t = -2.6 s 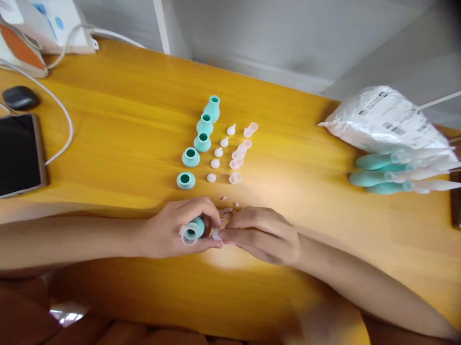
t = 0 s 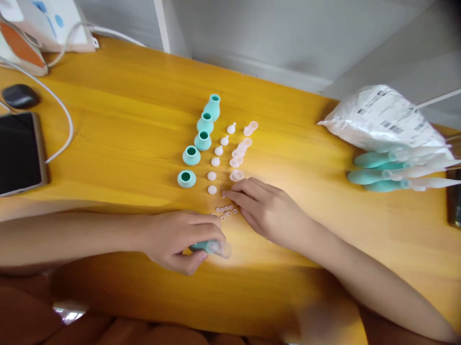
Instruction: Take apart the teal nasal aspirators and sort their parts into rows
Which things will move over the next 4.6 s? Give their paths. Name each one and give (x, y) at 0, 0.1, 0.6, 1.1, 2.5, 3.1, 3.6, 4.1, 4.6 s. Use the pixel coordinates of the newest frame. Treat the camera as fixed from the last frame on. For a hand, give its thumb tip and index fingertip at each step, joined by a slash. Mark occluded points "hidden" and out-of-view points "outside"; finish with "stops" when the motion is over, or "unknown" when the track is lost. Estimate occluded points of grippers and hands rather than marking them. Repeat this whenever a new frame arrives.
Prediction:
teal aspirator bulb: (202, 246) (200, 247) (199, 249) (199, 249) (205, 237) (210, 225) (208, 227) (180, 199) (183, 196)
clear aspirator chamber: (222, 249) (221, 250) (220, 253) (220, 253) (230, 234) (234, 222) (248, 197) (236, 192) (236, 192)
left hand: (201, 254)/(220, 255) (201, 253)/(220, 256) (199, 256)/(218, 258) (200, 255)/(218, 259) (221, 252)/(220, 247) (230, 243)/(223, 238) (217, 237)/(228, 236) (172, 203)/(185, 212) (171, 201)/(187, 206)
right hand: (236, 203)/(221, 198) (234, 205)/(220, 204) (233, 203)/(220, 204) (231, 206)/(218, 212) (227, 250)/(223, 234) (230, 235)/(227, 227) (249, 206)/(243, 200) (250, 203)/(248, 189) (266, 233)/(273, 246)

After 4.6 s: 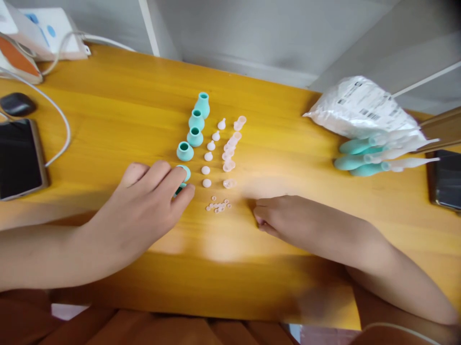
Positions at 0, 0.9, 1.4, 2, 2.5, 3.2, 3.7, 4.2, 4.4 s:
teal aspirator bulb: (349, 162) (349, 162) (349, 162) (244, 263) (213, 239) (207, 236) (205, 234) (199, 236) (197, 236)
clear aspirator chamber: (377, 157) (377, 157) (377, 157) (265, 253) (218, 212) (219, 214) (218, 213) (219, 223) (216, 223)
white aspirator tip: (396, 152) (396, 152) (400, 150) (280, 247) (221, 198) (226, 203) (226, 202) (232, 217) (229, 217)
left hand: (168, 193)/(184, 198) (201, 217)/(217, 210) (202, 219)/(217, 215) (218, 282)/(234, 241) (215, 247)/(218, 246) (212, 240)/(208, 244) (207, 241)/(214, 239) (204, 243)/(206, 250) (202, 247)/(201, 252)

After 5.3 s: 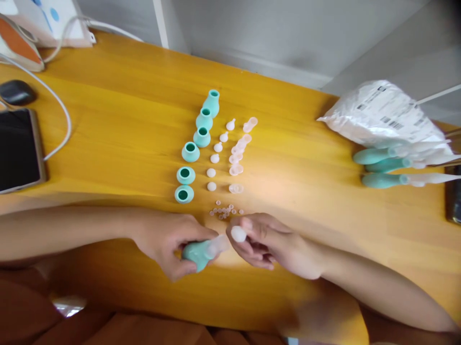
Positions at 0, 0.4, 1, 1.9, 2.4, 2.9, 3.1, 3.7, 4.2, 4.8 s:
teal aspirator bulb: (197, 254) (188, 249) (194, 240) (195, 238) (197, 236) (199, 241) (202, 235) (208, 242) (209, 250) (209, 266)
clear aspirator chamber: (218, 245) (167, 264) (184, 262) (186, 259) (189, 258) (195, 259) (201, 250) (235, 250) (237, 258) (262, 163)
white aspirator tip: (238, 233) (223, 239) (241, 216) (241, 209) (264, 194) (262, 176) (257, 176) stops
left hand: (187, 268)/(201, 266) (199, 262)/(208, 256) (205, 240)/(239, 209) (204, 241)/(239, 211) (203, 243)/(221, 227) (194, 257)/(206, 244) (196, 250)/(211, 241) (213, 263)/(219, 238) (209, 264)/(228, 259) (210, 280)/(224, 262)
right hand: (238, 220)/(253, 254) (224, 245)/(219, 244) (251, 226)/(247, 238) (248, 213)/(249, 231) (275, 203)/(254, 191) (270, 175)/(263, 179) (262, 176)/(258, 179) (226, 277)/(220, 244) (245, 290)/(225, 262) (265, 167)/(252, 163)

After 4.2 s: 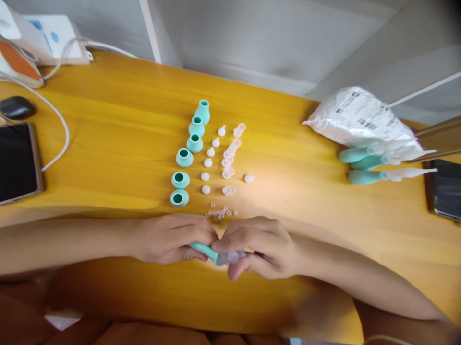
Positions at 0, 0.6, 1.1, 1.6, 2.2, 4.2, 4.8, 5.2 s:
teal aspirator bulb: (205, 251) (205, 266) (206, 250) (234, 253) (249, 194) stops
clear aspirator chamber: (230, 257) (254, 166) (273, 200) stops
teal aspirator bulb: (352, 155) (352, 155) (352, 155) (352, 155) (352, 155) (352, 155) (352, 155) (289, 190)
clear aspirator chamber: (377, 149) (377, 149) (377, 149) (377, 149) (377, 149) (377, 149) (377, 149) (312, 185)
white aspirator tip: hidden hidden hidden hidden hidden hidden (394, 144) (348, 169)
left hand: (204, 264)/(222, 258) (206, 279)/(218, 261) (209, 274)/(212, 244) (200, 273)/(210, 254) (193, 249)/(210, 257) (193, 248)/(209, 258) (192, 247)/(209, 259) (194, 294)/(220, 257)
right hand: (237, 284)/(218, 259) (255, 169)/(244, 166) (274, 172)/(258, 161) (252, 262)/(233, 252) (257, 199)/(250, 194) (299, 189)/(295, 174) (392, 132)/(406, 138) unknown

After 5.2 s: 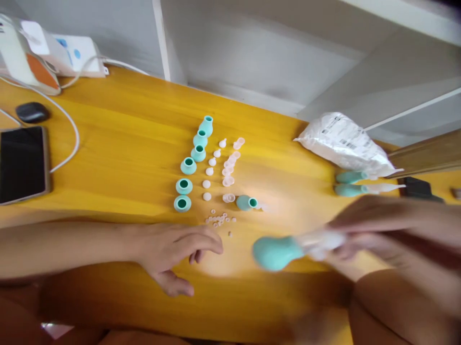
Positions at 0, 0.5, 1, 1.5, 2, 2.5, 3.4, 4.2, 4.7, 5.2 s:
teal aspirator bulb: (281, 200) (198, 245) (201, 233) (201, 236) (196, 248) (187, 243) (188, 244) (189, 249) (195, 245) (195, 246)
clear aspirator chamber: (301, 197) (217, 241) (219, 223) (218, 227) (217, 250) (206, 250) (207, 245) (205, 251) (211, 247) (212, 248)
white aspirator tip: (311, 195) (231, 237) (230, 216) (230, 221) (230, 253) (216, 254) (202, 258) (239, 259) (278, 190) (258, 193)
left hand: (196, 295)/(222, 258) (199, 258)/(213, 248) (207, 241)/(221, 222) (205, 245)/(218, 230) (193, 255)/(210, 251) (209, 258)/(207, 245) (206, 251)/(209, 240) (214, 274)/(209, 249) (204, 252)/(212, 243) (204, 253)/(213, 243)

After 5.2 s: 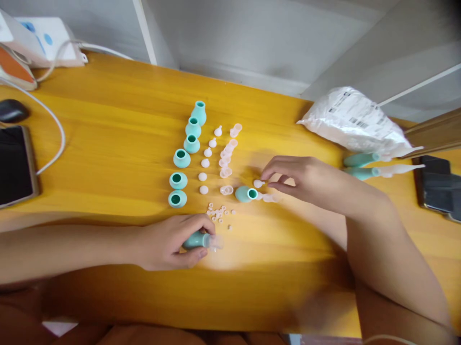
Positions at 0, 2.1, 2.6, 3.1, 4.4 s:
teal aspirator bulb: (194, 241) hidden (248, 175) stops
clear aspirator chamber: (212, 241) (269, 180) stops
teal nasal aspirator with white tip: (373, 172) (373, 172) (359, 205) (325, 280) (216, 238)

